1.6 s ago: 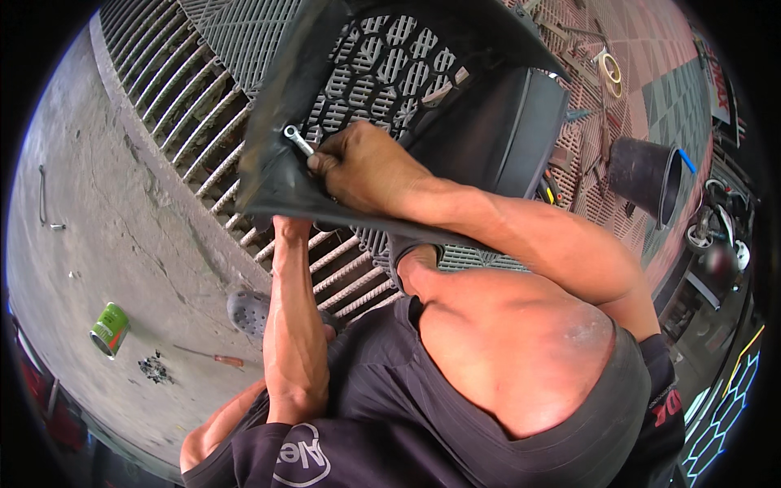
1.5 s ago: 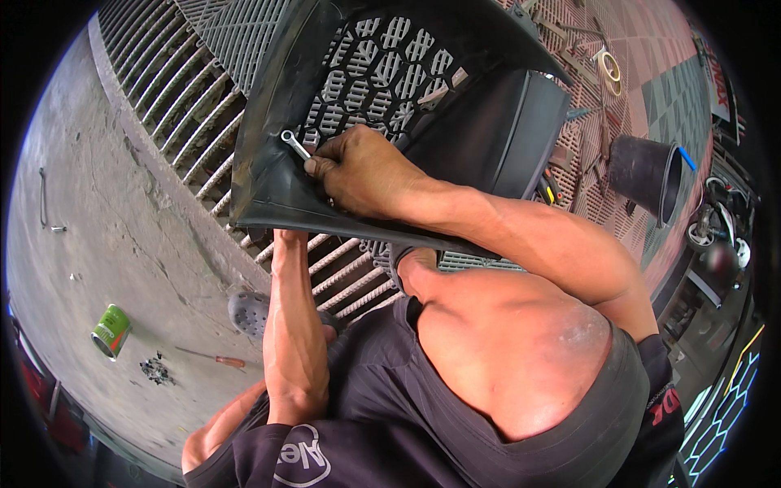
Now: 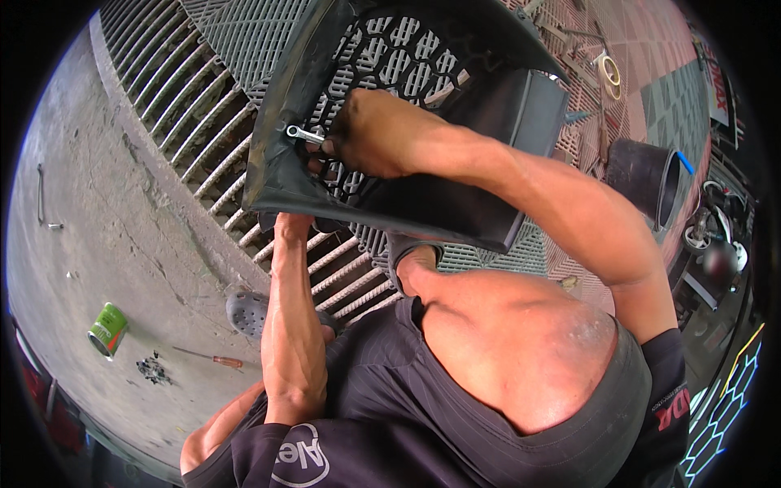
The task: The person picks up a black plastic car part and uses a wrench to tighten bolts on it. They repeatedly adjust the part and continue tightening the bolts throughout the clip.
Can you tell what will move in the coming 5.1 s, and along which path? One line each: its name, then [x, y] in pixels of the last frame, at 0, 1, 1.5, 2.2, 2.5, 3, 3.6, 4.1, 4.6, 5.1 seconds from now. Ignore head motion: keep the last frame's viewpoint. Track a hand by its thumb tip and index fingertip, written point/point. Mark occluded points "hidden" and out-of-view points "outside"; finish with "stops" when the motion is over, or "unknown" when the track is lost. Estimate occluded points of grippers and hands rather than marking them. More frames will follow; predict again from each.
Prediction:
small silver wrench: [311, 137] [322, 136] [313, 139] [316, 133] [314, 130] [300, 148] [314, 132] [306, 137] [321, 149] [319, 132]
left hand: [292, 147]/[308, 145] [275, 128]/[298, 131] [284, 142]/[292, 140] [273, 134]/[290, 135] [269, 134]/[288, 134] [301, 163]/[306, 154] [288, 143]/[305, 140] [300, 160]/[309, 149] [295, 144]/[300, 141] [274, 131]/[296, 133]
right hand: [330, 158]/[338, 151] [354, 142]/[355, 144] [323, 168]/[337, 159] [342, 140]/[346, 144] [332, 137]/[350, 140] [310, 156]/[327, 182] [328, 149]/[347, 146] [319, 165]/[343, 159] [339, 160]/[346, 171] [345, 141]/[363, 147]

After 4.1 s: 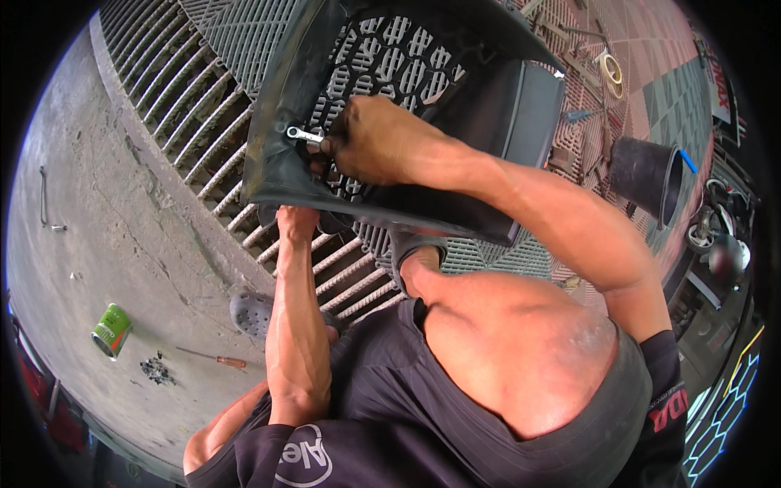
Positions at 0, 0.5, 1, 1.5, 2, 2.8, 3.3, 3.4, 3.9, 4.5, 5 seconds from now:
black plastic car grille duct: [399, 104] [413, 107] [423, 107] [412, 106] [423, 109] [408, 112] [426, 110] [426, 109] [404, 108] [424, 110] [418, 105]
small silver wrench: [311, 137] [326, 148] [324, 131] [324, 148] [326, 130] [311, 145] [329, 135] [328, 130] [310, 146] [326, 135] [322, 135]
left hand: [305, 159]/[314, 148] [299, 143]/[305, 140] [279, 131]/[301, 132] [303, 161]/[303, 151] [276, 128]/[300, 132] [285, 145]/[298, 148] [284, 127]/[306, 134] [282, 128]/[305, 134] [289, 149]/[297, 142] [283, 131]/[301, 134] [289, 148]/[299, 146]
right hand: [324, 164]/[348, 159] [344, 160]/[351, 171] [350, 140]/[369, 146] [341, 168]/[344, 177] [347, 141]/[364, 147] [324, 162]/[326, 176] [345, 149]/[353, 150] [344, 141]/[357, 143] [318, 163]/[325, 170] [342, 148]/[352, 151] [329, 156]/[340, 162]

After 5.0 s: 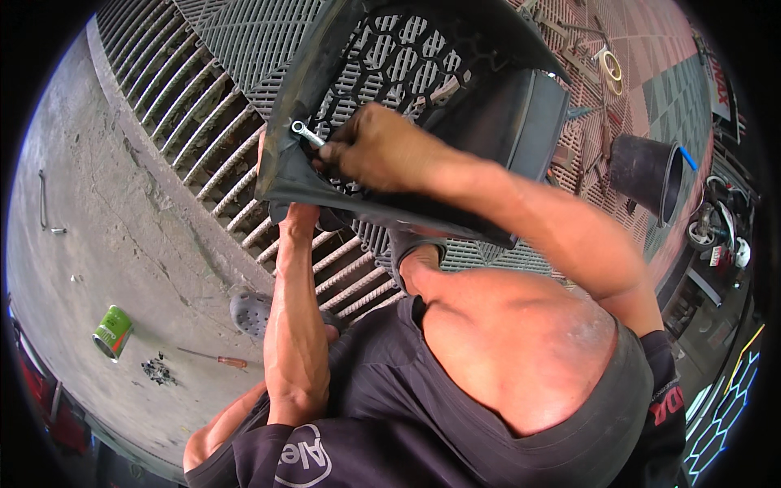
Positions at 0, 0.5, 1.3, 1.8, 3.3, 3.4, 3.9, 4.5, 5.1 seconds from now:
black plastic car grille duct: [409, 104] [404, 109] [398, 110] [420, 111] [416, 108] [423, 109] [420, 112] [443, 99] [439, 101]
small silver wrench: [312, 138] [314, 144] [301, 153] [326, 147] [318, 133] [322, 130] [317, 153] [351, 158] [347, 158]
left hand: [282, 152]/[291, 149] [291, 143]/[301, 141] [276, 157]/[283, 149] [275, 130]/[301, 135] [274, 132]/[297, 136] [272, 132]/[297, 136] [279, 144]/[289, 150] [294, 118]/[313, 116] [292, 120]/[311, 125]
right hand: [320, 159]/[332, 164] [332, 159]/[338, 161] [310, 166]/[316, 176] [342, 165]/[348, 176] [336, 142]/[348, 145] [344, 139]/[360, 142] [321, 163]/[331, 176] [337, 148]/[339, 167] [334, 148]/[341, 164]

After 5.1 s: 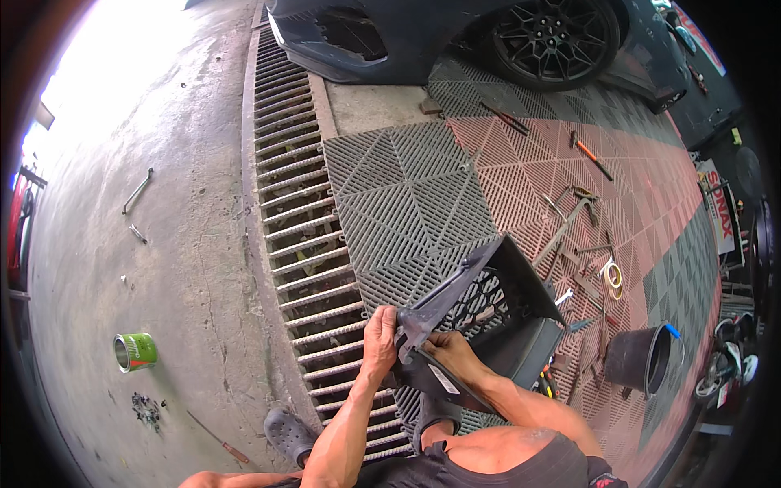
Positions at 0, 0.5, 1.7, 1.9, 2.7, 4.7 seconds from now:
black plastic car grille duct: [486, 323] [463, 320] [477, 326] [479, 321] [466, 324] [472, 330]
small silver wrench: [421, 348] [424, 334] [405, 333] [406, 330] [415, 330] [414, 341]
left hand: [391, 308]/[399, 316] [381, 322]/[385, 320] [380, 309]/[387, 323] [382, 308]/[389, 322] [375, 311]/[384, 321] [372, 320]/[378, 329]
right hand: [417, 339]/[414, 351] [432, 346]/[438, 358] [406, 340]/[402, 347] [407, 339]/[404, 346] [430, 342]/[432, 346] [418, 340]/[427, 345]

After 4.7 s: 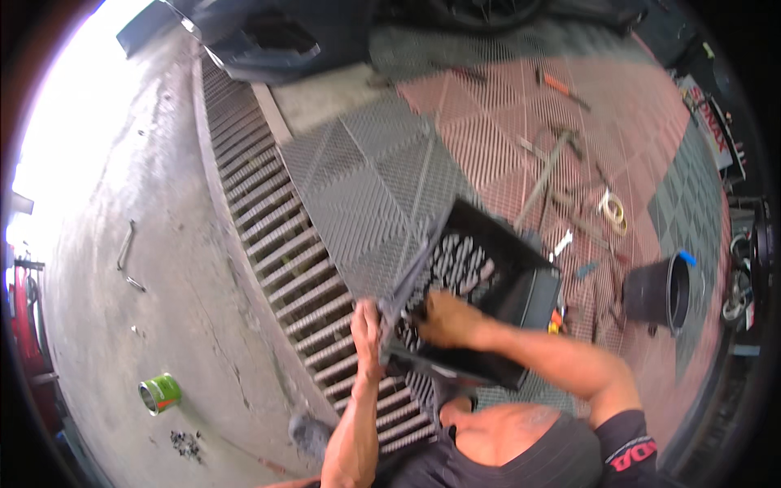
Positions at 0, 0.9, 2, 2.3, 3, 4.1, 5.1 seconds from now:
small silver wrench: [409, 317] [413, 312] [403, 312] [404, 306] [401, 303] [408, 304] [406, 317]
left hand: [367, 303]/[377, 311] [366, 293]/[378, 296] [373, 294]/[384, 295] stops
right hand: [412, 316]/[424, 318] [420, 317]/[429, 320] [412, 324]/[415, 331] [415, 317]/[419, 319] [407, 311]/[419, 318] [425, 314]/[429, 316] [416, 332]/[416, 345]

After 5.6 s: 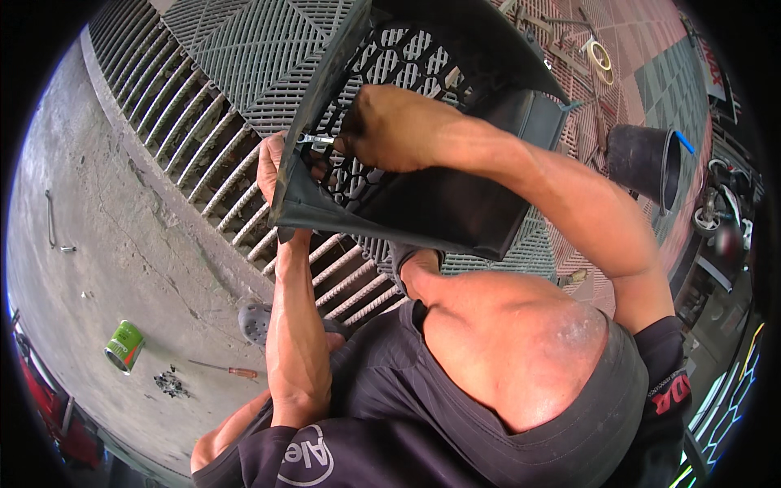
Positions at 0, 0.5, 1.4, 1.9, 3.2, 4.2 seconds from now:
black plastic car grille duct: [421, 122] [400, 119] [408, 120] [410, 121] [425, 120] [427, 116]
small silver wrench: [318, 139] [307, 158] [313, 142] [314, 144] [333, 163] [322, 138]
left hand: [274, 141]/[298, 142] [304, 173]/[308, 164] [278, 152]/[293, 151] [275, 148]/[294, 148] [288, 141]/[309, 145] [277, 141]/[302, 144]
right hand: [341, 143]/[363, 145] [316, 172]/[322, 185] [338, 147]/[356, 155] [330, 153]/[352, 169] [328, 169]/[334, 184] [346, 144]/[362, 148]

